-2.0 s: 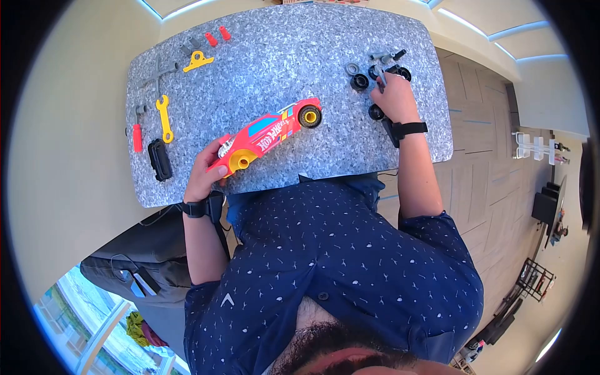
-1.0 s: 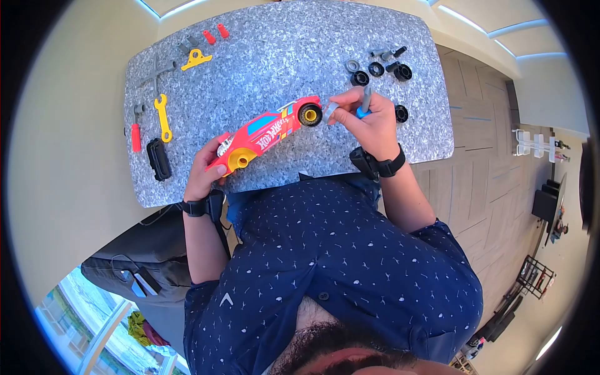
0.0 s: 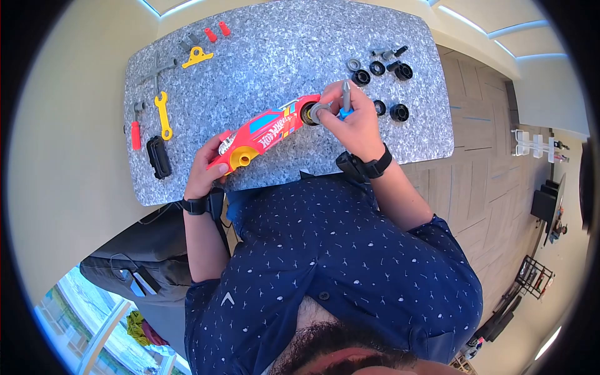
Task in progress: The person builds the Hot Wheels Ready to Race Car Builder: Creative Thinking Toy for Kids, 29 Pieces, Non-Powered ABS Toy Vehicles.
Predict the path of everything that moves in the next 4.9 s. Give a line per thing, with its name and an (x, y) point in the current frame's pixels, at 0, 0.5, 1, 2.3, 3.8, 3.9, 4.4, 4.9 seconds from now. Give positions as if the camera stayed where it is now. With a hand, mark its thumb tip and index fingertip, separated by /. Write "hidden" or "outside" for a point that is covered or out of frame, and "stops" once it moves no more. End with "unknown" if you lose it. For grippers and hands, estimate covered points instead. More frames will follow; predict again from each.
blue-handled screwdriver: (345, 110) (338, 119) (338, 116) (338, 125) (390, 58) (397, 58) (354, 148) (352, 136)
gray wheel rim ring: (319, 113) (312, 115) (311, 111) (312, 123) (313, 130) stops
gray bolt: (387, 54) (387, 54) (387, 54) (387, 54) hidden (393, 53) (319, 134) (312, 132)
left hand: (226, 165)/(229, 133) (226, 165)/(231, 133) (227, 165)/(229, 135) (307, 133)/(303, 108) (313, 143)/(303, 115) (313, 144)/(302, 116) (314, 144)/(303, 116) (330, 152)/(305, 117)
right hand: (319, 112)/(325, 105) (311, 118)/(312, 104) (304, 121)/(311, 101) (311, 134)/(310, 112) (386, 66)/(388, 53) (391, 65)/(393, 49) (329, 137)/(314, 129) (351, 103)/(327, 96)

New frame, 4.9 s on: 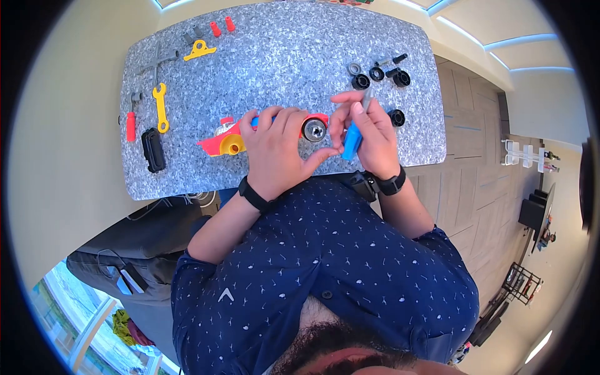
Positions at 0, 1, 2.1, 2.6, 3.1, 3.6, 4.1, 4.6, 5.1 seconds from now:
red and yellow toy car body: (263, 131) (278, 136) (278, 136) (278, 136) (278, 136) (278, 136) (274, 132) (298, 125) (302, 120)
blue-handled screwdriver: (354, 136) (371, 126) (340, 119) (340, 114) (337, 117) (381, 105) (428, 98) (411, 82) (357, 153)
gray wheel rim ring: (314, 129) hidden hidden hidden hidden (317, 127) (316, 127) (342, 122) (344, 122)
gray bolt: (316, 130) hidden hidden hidden hidden (318, 126) (316, 127) (343, 122) (345, 122)
black toy wheel: (401, 79) (401, 79) (401, 79) (401, 79) (401, 79) (401, 79) (401, 79) (406, 79) (325, 156)
left hand: (330, 152)/(308, 115) (330, 129)/(334, 113) (322, 128)/(327, 102) (318, 129)/(324, 100) (318, 133)/(325, 107) (321, 132)/(323, 101) (240, 160)/(235, 128) (265, 149)/(265, 124) (316, 180)/(320, 134)
right hand: (356, 104)/(332, 96) (359, 132)/(354, 105) (330, 131)/(335, 102) (327, 136)/(331, 100) (324, 134)/(331, 106) (372, 109)/(380, 77) (413, 95)/(421, 84) (400, 85)/(405, 67) (330, 181)/(326, 124)

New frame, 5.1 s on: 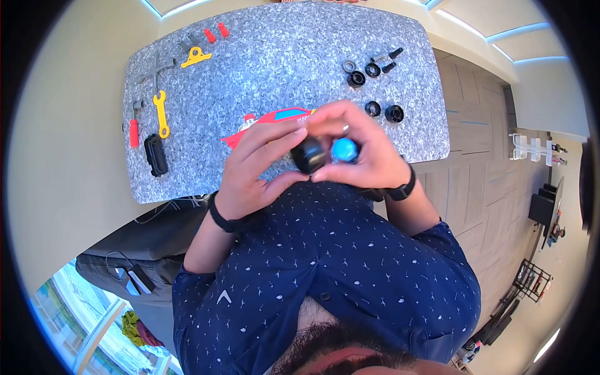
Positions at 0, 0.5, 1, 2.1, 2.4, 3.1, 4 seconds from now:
red and yellow toy car body: (286, 120) (289, 125) (293, 124) (289, 126) (283, 127) (269, 127) (273, 127)
blue-handled screwdriver: (344, 150) (399, 96) (398, 82) (381, 93) (322, 118) (269, 135) (273, 140)
black toy wheel: (308, 155) (253, 143) (259, 144) (255, 143) (254, 144) (242, 150) (251, 147)
black wheel rim ring: (372, 109) (372, 109) (372, 109) (363, 93) (295, 129) (252, 146) (256, 145)
left hand: (305, 179)/(304, 132) (258, 157)/(256, 121) (262, 158)/(263, 123) (259, 159)/(256, 123) (261, 164)/(254, 122) (262, 163)/(248, 124) (263, 158)/(249, 122)
right hand: (318, 180)/(311, 123) (372, 92)/(377, 71) (379, 80)/(387, 69) (367, 94)/(364, 80) (302, 127)/(296, 111) (264, 141)/(252, 132) (262, 156)/(253, 137)

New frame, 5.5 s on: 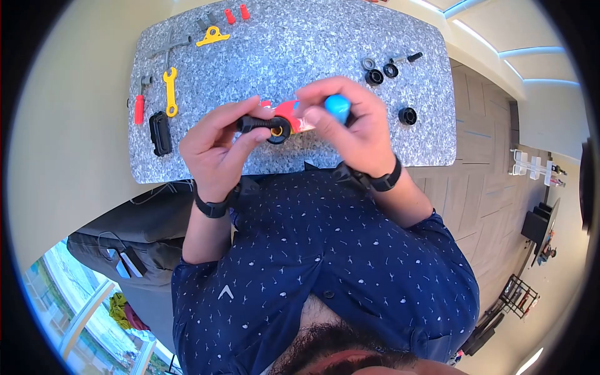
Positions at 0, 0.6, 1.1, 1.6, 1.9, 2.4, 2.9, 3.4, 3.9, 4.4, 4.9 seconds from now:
red and yellow toy car body: (300, 116) (303, 120) (303, 125) (303, 125) (303, 125) (303, 125) (303, 125) (303, 125) (303, 125) (314, 115) (330, 118)
blue-handled screwdriver: (337, 108) (334, 117) (263, 134) (274, 125) (263, 128) (271, 125) (281, 122) (267, 126) (269, 124) (444, 105) (412, 122)
black bolt: (255, 124) (276, 130) hidden hidden hidden hidden hidden hidden hidden (274, 130) hidden
left hand: (267, 135)/(255, 98) (292, 138)/(286, 111) (270, 138)/(271, 122) (277, 129)/(274, 108) (267, 143)/(272, 115) (277, 136)/(276, 101) (272, 132)/(265, 86) (273, 142)/(273, 107) (272, 137)/(277, 111) (282, 155)/(280, 106) (309, 145)/(327, 103)
right hand: (305, 116)/(302, 96) (366, 110)/(314, 88) (277, 144)/(251, 128) (276, 139)/(262, 116) (269, 149)/(251, 119) (267, 142)/(258, 117) (271, 134)/(253, 112) (272, 139)/(255, 114) (275, 137)/(254, 116) (430, 96)/(438, 87) (398, 124)/(408, 104)

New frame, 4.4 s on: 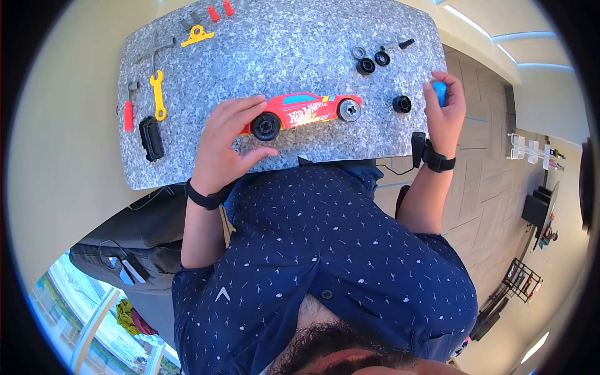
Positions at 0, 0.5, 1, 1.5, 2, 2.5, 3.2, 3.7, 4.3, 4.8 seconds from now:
red and yellow toy car body: (301, 111) (317, 112) (329, 80) (264, 97) (274, 101) (294, 99) (288, 107) (284, 109) (284, 109) (279, 110)
blue-handled screwdriver: (439, 92) (406, 111) (424, 114) (386, 129) (363, 123) (363, 109) (399, 81) (391, 60) (360, 107) (337, 116)
black toy wheel: (265, 127) (271, 130) (277, 133) (282, 136) (293, 136) hidden hidden hidden hidden hidden
black toy wheel: (401, 104) (403, 105) (421, 107) (360, 122) (321, 117) (330, 110) (318, 114) (317, 116) (316, 113) (312, 115)
black wheel rim ring: (382, 58) (382, 58) (382, 58) (382, 58) (382, 58) (382, 58) (382, 58) (384, 56) (330, 113) (315, 115)
left hand: (273, 153)/(267, 102) (301, 140)/(317, 96) (289, 115)/(276, 77) (264, 127)/(258, 93) (273, 125)/(269, 94) (302, 148)/(300, 127) (314, 130)/(314, 101) (314, 131)/(314, 102) (313, 131)/(310, 92) (314, 131)/(308, 91)
right hand: (424, 84)/(432, 74) (392, 113)/(401, 92) (398, 117)/(411, 99) (342, 149)/(351, 104) (323, 136)/(332, 97) (339, 113)/(341, 87) (378, 84)/(380, 67) (381, 62)/(386, 51) (338, 112)/(334, 100) (322, 120)/(314, 100)

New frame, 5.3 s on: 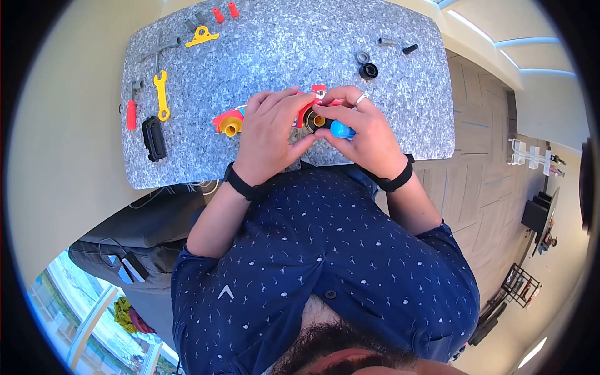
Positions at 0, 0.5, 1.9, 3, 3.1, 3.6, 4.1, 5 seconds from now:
blue-handled screwdriver: (341, 130) (416, 69) (388, 112) (332, 84) (323, 78) (338, 82) (319, 82) (340, 85)
gray bolt: (386, 42) (386, 42) (386, 42) (386, 42) (386, 42) (426, 69) (392, 62) hidden
black bolt: (410, 49) (411, 49) (321, 117) hidden hidden hidden hidden hidden
right hand: (321, 135)/(318, 111) (399, 64)/(406, 51) (405, 110)/(381, 78) (331, 88)/(336, 51) (375, 54)/(382, 28) (425, 74)/(429, 70) (383, 68)/(388, 53) (326, 102)/(330, 68)

